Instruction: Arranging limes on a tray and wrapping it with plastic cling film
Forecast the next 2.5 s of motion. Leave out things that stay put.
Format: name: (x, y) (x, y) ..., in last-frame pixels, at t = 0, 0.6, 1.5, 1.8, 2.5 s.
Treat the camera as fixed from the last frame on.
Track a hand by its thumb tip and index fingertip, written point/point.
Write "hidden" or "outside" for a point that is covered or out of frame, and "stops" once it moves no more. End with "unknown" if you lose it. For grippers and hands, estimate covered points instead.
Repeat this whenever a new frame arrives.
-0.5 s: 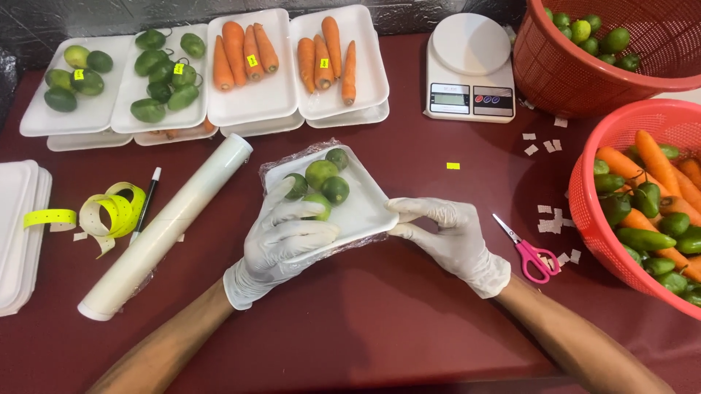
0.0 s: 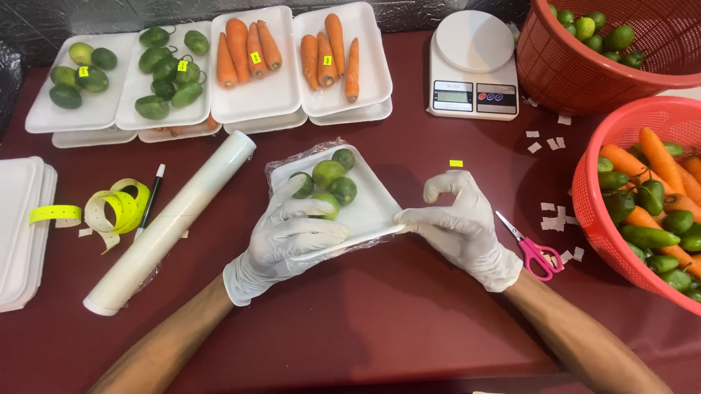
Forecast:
left hand: (332, 239)/(336, 222) (339, 235)/(339, 220) (352, 233)/(345, 219) (354, 232)/(345, 220) (358, 229)/(342, 217)
right hand: (405, 219)/(404, 217) (389, 236)/(398, 228) (399, 238)/(392, 239) (401, 231)/(391, 231) (380, 214)/(389, 191)

